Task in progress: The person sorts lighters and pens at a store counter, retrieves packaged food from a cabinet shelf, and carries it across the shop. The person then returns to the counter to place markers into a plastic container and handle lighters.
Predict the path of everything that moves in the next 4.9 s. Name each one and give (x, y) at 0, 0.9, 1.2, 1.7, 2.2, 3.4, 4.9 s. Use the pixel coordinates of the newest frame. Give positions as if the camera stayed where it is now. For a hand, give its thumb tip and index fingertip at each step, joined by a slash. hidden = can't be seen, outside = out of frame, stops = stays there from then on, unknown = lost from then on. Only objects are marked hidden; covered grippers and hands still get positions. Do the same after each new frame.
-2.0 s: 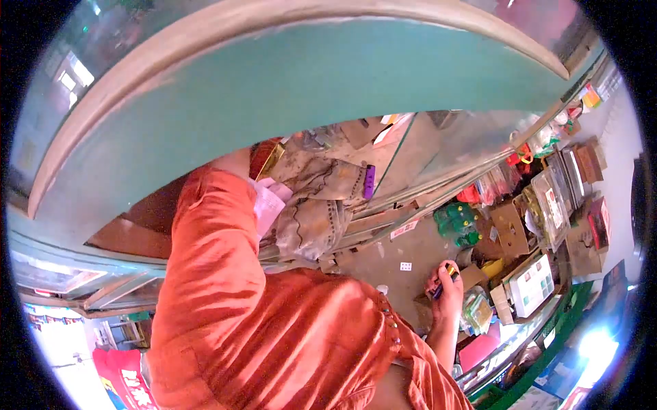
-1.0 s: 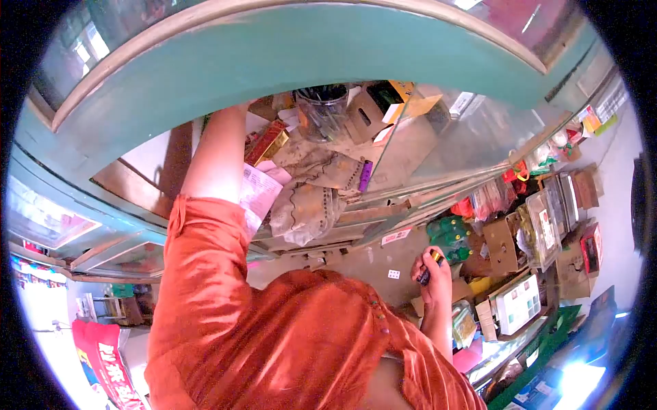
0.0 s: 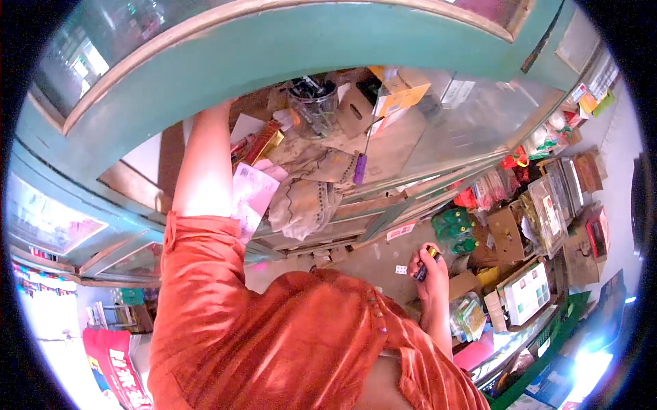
blue lighter with yellow top: (426, 262) (382, 212) (389, 221) (382, 232) (367, 246) (375, 243) (394, 255)
dark lighter with yellow top: (431, 264) (391, 214) (400, 222) (392, 236) (378, 247) (384, 247) (405, 259)
black marker with white label: hidden (342, 199) (363, 212) (362, 224) (353, 255) (359, 234) (376, 246)
black marker cap: hidden (303, 203) (295, 203) (314, 210) (322, 209) (352, 228) (342, 236)
black marker cap: hidden (298, 222) (286, 225) (300, 245) (303, 245) (316, 236) (316, 244)
left hand: (238, 48)/(238, 43) (291, 192)/(304, 189) (286, 203)/(298, 181) (304, 214)/(316, 187) (309, 211)/(319, 187) (351, 240)/(356, 215) (350, 245)/(354, 228)
right hand: (425, 249)/(424, 250) (350, 215)/(353, 189) (355, 223)/(361, 202) (350, 239)/(363, 219) (340, 253)/(344, 233) (349, 249)/(363, 230) (379, 255)/(379, 237)

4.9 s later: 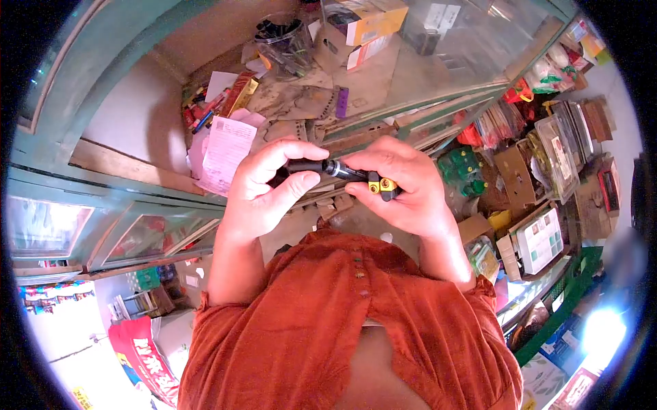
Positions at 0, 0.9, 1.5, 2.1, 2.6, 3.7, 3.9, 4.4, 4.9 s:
blue lighter with yellow top: (375, 184) (368, 182) (381, 155) (352, 169) (374, 166) (382, 151) (381, 148) (383, 160) (382, 163)
dark lighter with yellow top: (388, 189) (382, 185) (392, 159) (360, 172) (383, 169) (391, 156) (391, 153) (395, 163) (393, 165)
black marker with white label: (351, 174) (345, 190) (363, 169) (342, 185) (361, 178) (369, 167) (366, 160) stops
dark gray marker: hidden hidden hidden hidden hidden (242, 73) (274, 110) (278, 123) (284, 123)
black marker cap: (307, 166) (315, 158) (355, 115) (336, 139) (367, 133) (372, 117) (370, 112) (370, 124) (369, 125)
black marker cap: (278, 178) (283, 169) (286, 163) (312, 161) (345, 161) (347, 145) (343, 142) (347, 152) (349, 148)
left hand: (318, 176)/(321, 156) (308, 165)/(330, 136) (255, 124)/(306, 104) (290, 160)/(308, 99) (276, 28)/(278, 16) (191, 65)/(206, 53) (215, 95)/(231, 81) (222, 107)/(236, 94) (229, 110)/(242, 98)
right hand: (357, 186)/(352, 163) (342, 200)/(341, 187) (372, 152)/(353, 151) (327, 174)/(331, 163) (344, 176)/(354, 155) (350, 155)/(354, 139) (345, 154)/(351, 139) (345, 166)/(356, 150) (348, 165)/(360, 154)

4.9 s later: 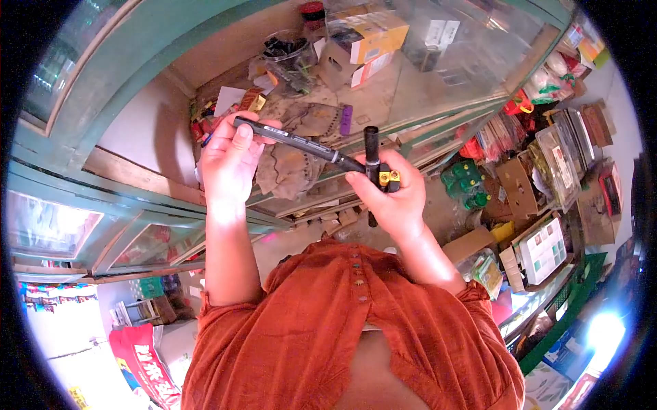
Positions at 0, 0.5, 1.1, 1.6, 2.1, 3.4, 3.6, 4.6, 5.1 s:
blue lighter with yellow top: (384, 178) (384, 180) (388, 186) (375, 177) (377, 170) (372, 175) (373, 176) (420, 186) (405, 167)
dark lighter with yellow top: (394, 180) (394, 182) (397, 187) (382, 178) (384, 173) (382, 177) (384, 177) (426, 191) (412, 172)
black marker with white label: (373, 176) (373, 183) (374, 189) (361, 187) (364, 182) (355, 159) (356, 161) (404, 191) (388, 176)
dark gray marker: (292, 140) (296, 147) (299, 149) (301, 145) (273, 137) (301, 170) (307, 175) hidden hidden
black marker cap: (372, 142) (369, 148) (382, 152) (365, 148) (370, 143) (350, 144) (349, 149) (417, 158) (403, 137)
black marker cap: (352, 165) (354, 175) (360, 179) (347, 176) (349, 168) (334, 168) (338, 173) (393, 174) (370, 159)
left hand: (240, 127)/(251, 116) (248, 132)/(259, 120) (257, 133)/(266, 121) (275, 145)/(282, 117) (279, 149)/(283, 129) (300, 181)/(309, 158) (302, 183)/(311, 161) (277, 26)/(265, 16) (306, 95)/(317, 90)
right hand: (351, 181)/(363, 171) (352, 186)/(360, 173) (353, 186)/(362, 176) (346, 183)/(352, 169) (351, 177)/(356, 161) (341, 181)/(340, 159) (345, 185)/(344, 164) (392, 184)/(398, 172) (377, 165)/(380, 152)

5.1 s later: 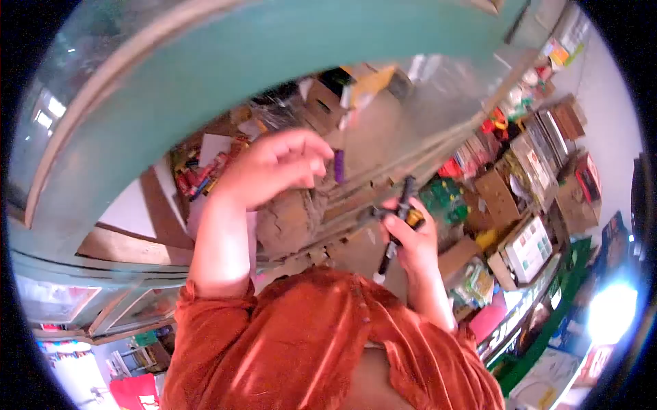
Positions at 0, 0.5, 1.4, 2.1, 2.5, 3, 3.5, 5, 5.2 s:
blue lighter with yellow top: (412, 217) (331, 221) (382, 235) (396, 250) (408, 259) (428, 257) (436, 259) (426, 243) (405, 241)
dark lighter with yellow top: (418, 221) (339, 225) (388, 235) (401, 254) (424, 259) (465, 266) (462, 250) (431, 241) (413, 240)
black marker with white label: (396, 228) (323, 214) hidden hidden hidden hidden hidden hidden hidden
black marker cap: (408, 189) (310, 192) hidden hidden hidden hidden hidden hidden hidden
left hand: (317, 159)/(325, 150) (321, 209)/(325, 196) (281, 79)/(270, 64) (386, 251)/(391, 250) (412, 269)/(414, 262) (432, 260)/(435, 257) (439, 268)/(442, 262) (263, 188)/(266, 172) (234, 162)/(225, 147)
right hand: (386, 219)/(385, 204) (315, 227)/(317, 206) (376, 215)/(368, 215) (409, 228)/(387, 224) (426, 263)/(417, 256) (472, 256)/(458, 264) (456, 256)/(452, 247) (424, 238)/(418, 231) (400, 241)/(396, 233)

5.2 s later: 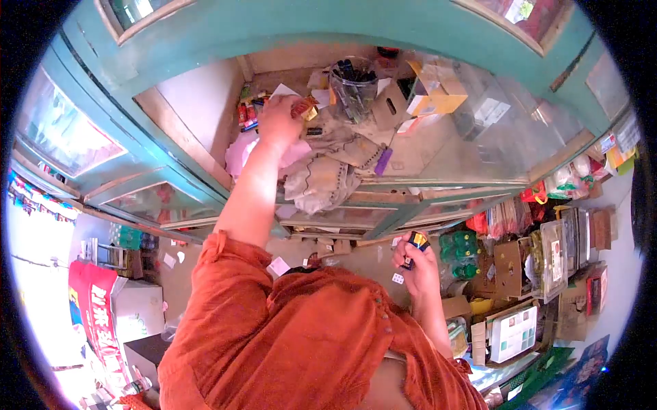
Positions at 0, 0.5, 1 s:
blue lighter with yellow top: (412, 249) (397, 236) (411, 261)
dark lighter with yellow top: (419, 251) (406, 238) (418, 265)
long red and gold box: (302, 108) (288, 93) (395, 262)
left hand: (297, 115)/(296, 99) (298, 111)/(290, 84) (291, 106)/(284, 89)
right hand: (408, 246)/(407, 238) (394, 231)/(396, 226) (399, 273)/(406, 251)

